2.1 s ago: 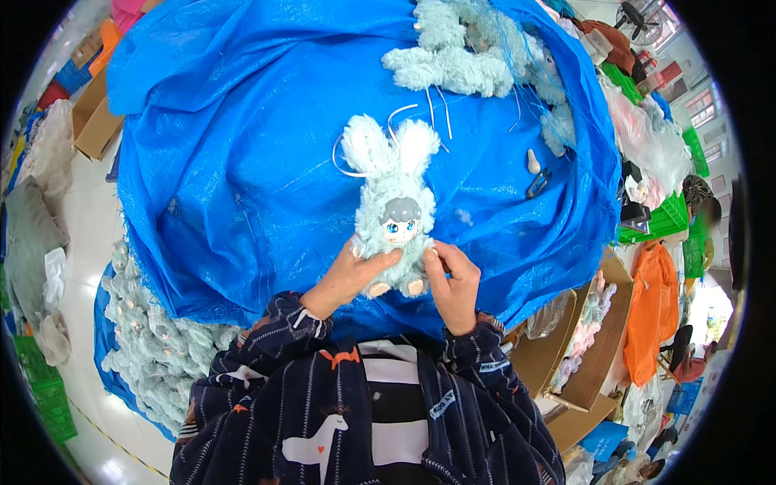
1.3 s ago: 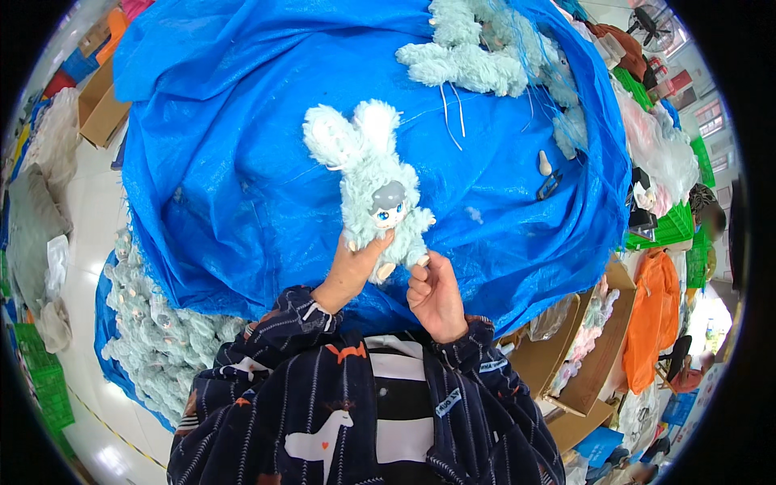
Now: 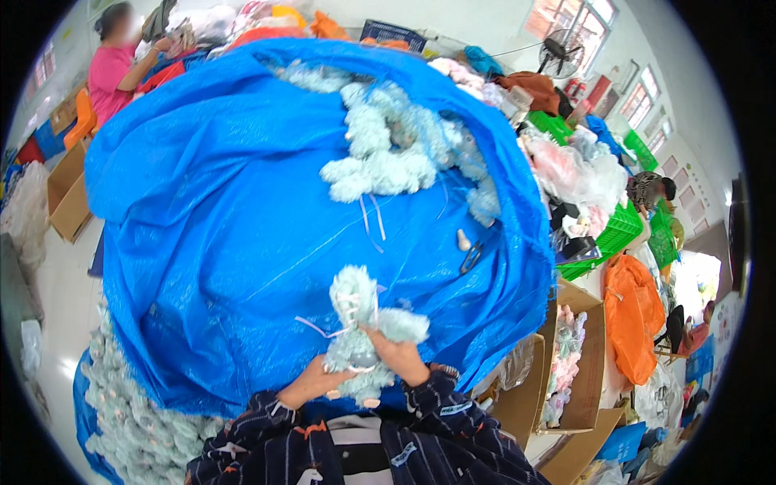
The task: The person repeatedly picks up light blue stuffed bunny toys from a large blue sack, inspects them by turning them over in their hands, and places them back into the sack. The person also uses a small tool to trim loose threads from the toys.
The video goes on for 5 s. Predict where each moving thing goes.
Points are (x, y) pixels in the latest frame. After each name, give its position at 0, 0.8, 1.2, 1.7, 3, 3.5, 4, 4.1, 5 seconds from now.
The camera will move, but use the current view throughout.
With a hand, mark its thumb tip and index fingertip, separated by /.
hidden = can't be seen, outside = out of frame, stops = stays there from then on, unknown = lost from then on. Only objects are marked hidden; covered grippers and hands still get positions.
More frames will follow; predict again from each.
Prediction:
light blue plush bunny doll: (360, 342) (337, 299) (300, 326) (292, 326) (302, 329) (275, 331) (283, 329) (292, 321) (314, 353)
left hand: (355, 372)/(359, 359) (338, 349)/(300, 302) (291, 328)/(302, 309) (294, 333)/(289, 314) (298, 354)/(294, 326) (274, 349)/(269, 320) (286, 345)/(281, 319) (294, 340)/(291, 318) (305, 366)/(312, 349)
right hand: (366, 337)/(358, 326) (332, 354)/(348, 310) (329, 369)/(337, 335) (318, 378)/(327, 338) (331, 377)/(338, 338) (313, 381)/(313, 337) (319, 370)/(321, 336) (326, 369)/(329, 339) (457, 261)/(471, 251)

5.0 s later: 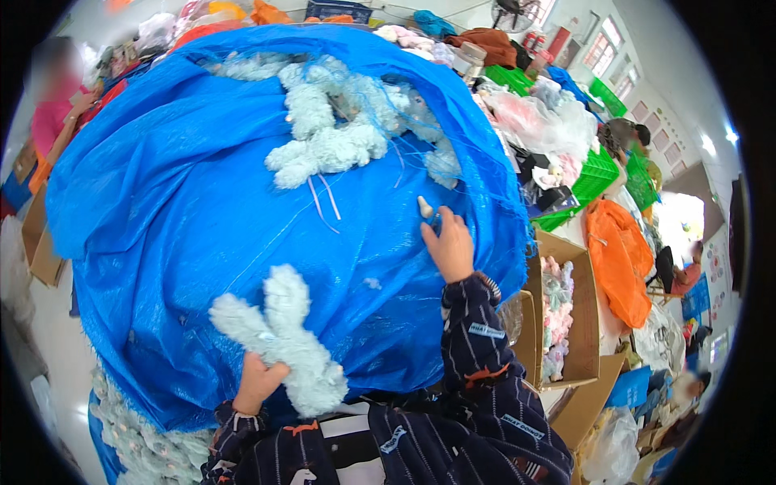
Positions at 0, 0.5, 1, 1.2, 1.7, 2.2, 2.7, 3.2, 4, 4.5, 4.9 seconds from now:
light blue plush bunny doll: (292, 348) (310, 355) (296, 356) (296, 358) (306, 360) (305, 364) (306, 368) (308, 367) (305, 360) (304, 360) (295, 341)
dark metal thread snips: (439, 223) (465, 238) (320, 373) (322, 374) (330, 377) (338, 379) (341, 380) (338, 381) (339, 367) (349, 353) (357, 376)
left hand: (286, 362)/(289, 344) (312, 374)/(319, 348) (311, 377)/(314, 359) (311, 375)/(310, 351) (317, 377)/(310, 352) (312, 367)/(310, 353) (309, 366)/(315, 371) (312, 364)/(317, 374) (317, 366)/(315, 348) (318, 372)/(310, 347) (285, 360)/(279, 344)
right hand: (425, 229)/(439, 217) (466, 224)/(467, 212) (335, 380)/(328, 367) (338, 382)/(332, 367) (350, 383)/(342, 372) (332, 385)/(334, 376) (341, 389)/(337, 378) (343, 389)/(338, 378) (332, 380)/(337, 380) (344, 361)/(348, 368) (340, 397)/(342, 365)

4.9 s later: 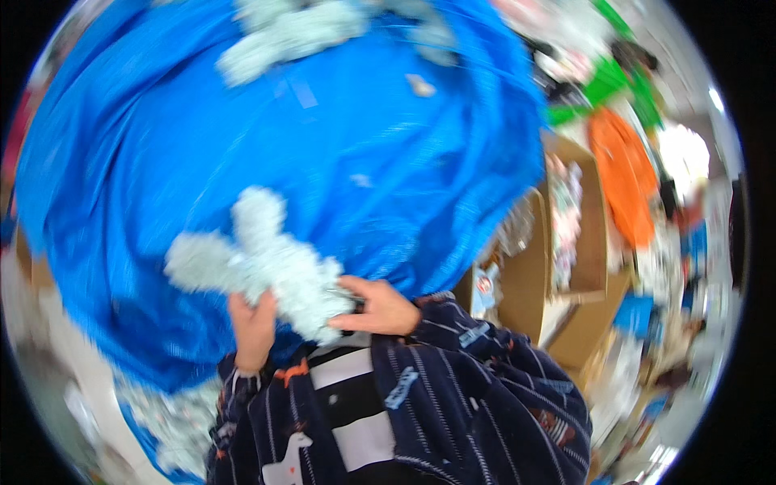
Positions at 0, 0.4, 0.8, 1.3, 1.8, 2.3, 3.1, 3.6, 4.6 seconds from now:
light blue plush bunny doll: (274, 267) (290, 250) (633, 169) (553, 184) (553, 184) (553, 184) hidden hidden hidden
light blue plush bunny doll: (295, 36) (295, 36) (295, 36) (295, 36) (240, 70) (286, 276) (312, 292) (317, 288) (307, 277)
dark metal thread snips: (352, 298) (372, 278) (594, 236) (483, 157) (260, 74) (300, 125) (376, 86) stops
left hand: (267, 291)/(260, 273) (285, 293)/(250, 244) (286, 261)/(287, 240) (290, 277)/(294, 266) (256, 274)/(240, 250) (308, 327)/(292, 274) (294, 284)/(297, 269) (308, 324)/(307, 313) (334, 323)/(330, 284)
right hand: (336, 326)/(334, 286) (354, 310)/(339, 268) (600, 232)/(590, 221) (333, 114)/(332, 90) (248, 94)/(253, 76) (285, 146)/(286, 131) (321, 275)/(317, 265) (329, 263)/(322, 252) (312, 279)/(300, 251)

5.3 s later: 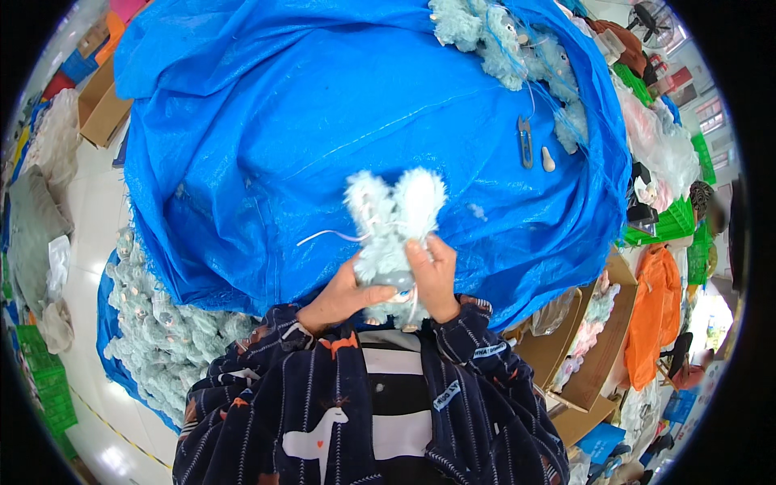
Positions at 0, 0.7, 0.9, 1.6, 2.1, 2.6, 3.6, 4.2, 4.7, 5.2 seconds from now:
light blue plush bunny doll: (390, 255) (351, 241) (365, 230) (362, 225) (375, 221) (397, 219) (364, 217) (365, 222) (360, 232) (358, 226)
left hand: (392, 291)/(393, 248) (341, 212)/(356, 210) (336, 204)/(363, 199) (380, 276)/(389, 259) (395, 262)/(402, 243) (393, 277)/(402, 242) (368, 245)/(358, 215) (359, 248)/(362, 210) (348, 229)/(352, 214) (335, 232)/(349, 209)
right hand: (405, 245)/(404, 240) (392, 301)/(405, 272) (394, 296)/(406, 278) (410, 291)/(406, 272) (390, 302)/(389, 295) (411, 284)/(401, 256) (385, 286)/(407, 257) (390, 287)/(411, 260) (378, 295)/(397, 270) (387, 289)/(403, 261)

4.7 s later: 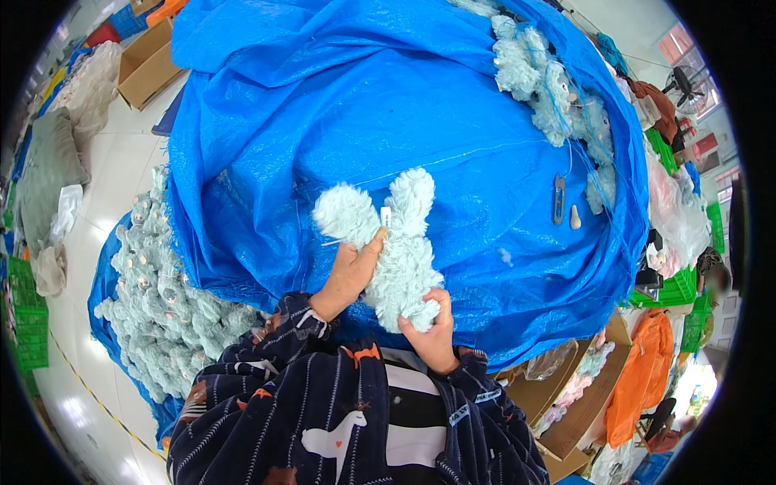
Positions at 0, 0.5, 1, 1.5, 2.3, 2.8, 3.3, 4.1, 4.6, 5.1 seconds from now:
light blue plush bunny doll: (395, 255) (396, 249) (388, 246) (397, 245) (404, 256) (400, 260) (401, 267) (400, 268) (382, 240) (393, 240)
dark metal thread snips: (558, 200) (558, 200) (558, 200) (558, 200) (557, 194) (518, 224) (420, 272) (414, 273) (563, 175) (563, 175)
left hand: (384, 250)/(390, 236) (375, 251)/(390, 231) (363, 225)/(390, 220) (379, 238)/(391, 258) (378, 235)/(400, 234) (379, 232)/(405, 230) (379, 234)/(403, 239) (383, 238)/(405, 240) (340, 202)/(379, 197) (393, 261)/(386, 230)
right hand: (400, 318)/(423, 297) (410, 313)/(429, 289) (429, 300)/(446, 278) (396, 291)/(400, 280) (554, 197)/(564, 188) (513, 235)/(506, 224) (426, 287)/(432, 266) (418, 288)/(424, 270) (526, 224)/(557, 209) (403, 313)/(426, 266)

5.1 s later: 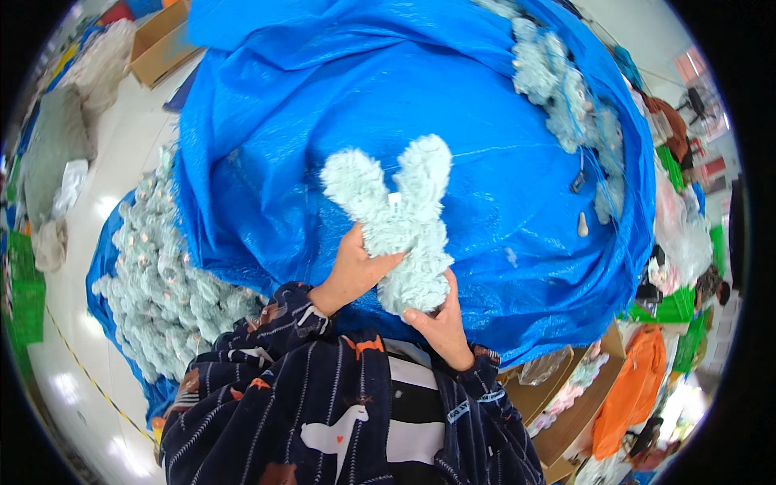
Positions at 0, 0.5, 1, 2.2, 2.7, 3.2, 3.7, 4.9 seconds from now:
light blue plush bunny doll: (404, 233) (416, 226) (392, 238) (396, 237) (342, 269) hidden hidden hidden
large blue tarp sack: (415, 164) (415, 164) (415, 164) (415, 164) (415, 164) (415, 164) (431, 145) (408, 153)
left hand: (403, 253)/(398, 222) (409, 279)/(398, 215) (382, 270)/(371, 218) (392, 291)/(401, 244) (321, 314)/(330, 268) (154, 284)/(140, 251) (439, 217)/(452, 187) (358, 143)/(343, 149)
right hand: (410, 307)/(435, 261) (427, 293)/(443, 264) (399, 302)/(415, 269) (455, 282)/(461, 264) (415, 272)/(418, 247) (634, 182)/(638, 185) (628, 233)/(635, 230) (624, 161)/(621, 149)

